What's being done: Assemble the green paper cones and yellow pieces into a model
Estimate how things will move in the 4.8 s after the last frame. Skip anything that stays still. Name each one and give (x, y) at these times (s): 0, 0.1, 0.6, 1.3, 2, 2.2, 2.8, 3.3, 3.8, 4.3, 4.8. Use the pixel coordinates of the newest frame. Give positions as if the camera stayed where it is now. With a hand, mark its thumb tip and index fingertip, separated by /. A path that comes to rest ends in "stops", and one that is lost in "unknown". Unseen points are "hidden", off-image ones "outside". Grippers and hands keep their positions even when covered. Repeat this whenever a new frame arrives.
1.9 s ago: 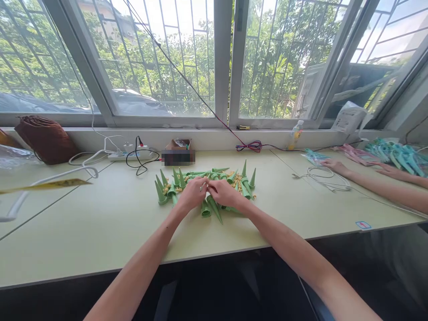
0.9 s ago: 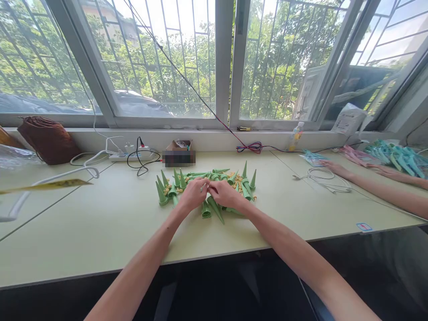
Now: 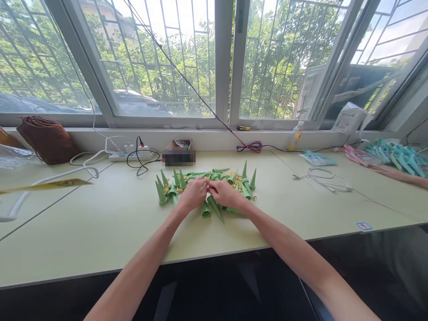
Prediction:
green paper cone: (203, 187) (203, 187) (203, 187) (203, 187) (204, 187) (203, 186) (202, 184) (201, 183) (202, 184) (204, 188) (201, 179)
left hand: (207, 184)/(209, 189) (207, 184)/(209, 189) (207, 184)/(210, 188) (207, 184)/(210, 189) (207, 184)/(210, 189) (207, 183)/(211, 187) (206, 181)/(210, 182) (205, 180)/(210, 181) (206, 181)/(210, 181) (206, 185)/(209, 192) (205, 178)/(210, 177)
right hand: (210, 189)/(210, 196) (210, 189)/(211, 196) (210, 189)/(210, 196) (210, 189)/(210, 196) (211, 189)/(209, 196) (210, 188)/(209, 195) (209, 186)/(209, 193) (209, 186)/(208, 193) (209, 188)/(209, 193) (210, 193)/(209, 197) (209, 181)/(210, 186)

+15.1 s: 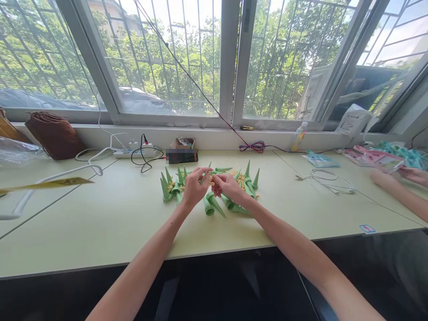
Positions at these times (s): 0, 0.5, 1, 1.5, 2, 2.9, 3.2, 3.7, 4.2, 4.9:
left hand: (210, 173)/(214, 171) (208, 172)/(212, 170) (208, 172)/(212, 169) (208, 172)/(212, 170) (211, 175)/(216, 173) (205, 167)/(209, 173) (212, 169)/(212, 179) (215, 173)/(215, 174) (218, 177)/(215, 169) (210, 167)/(215, 190)
right hand: (210, 174)/(213, 186) (212, 173)/(214, 184) (212, 174)/(217, 185) (210, 178)/(214, 186) (212, 180)/(219, 188) (217, 172)/(220, 183) stops

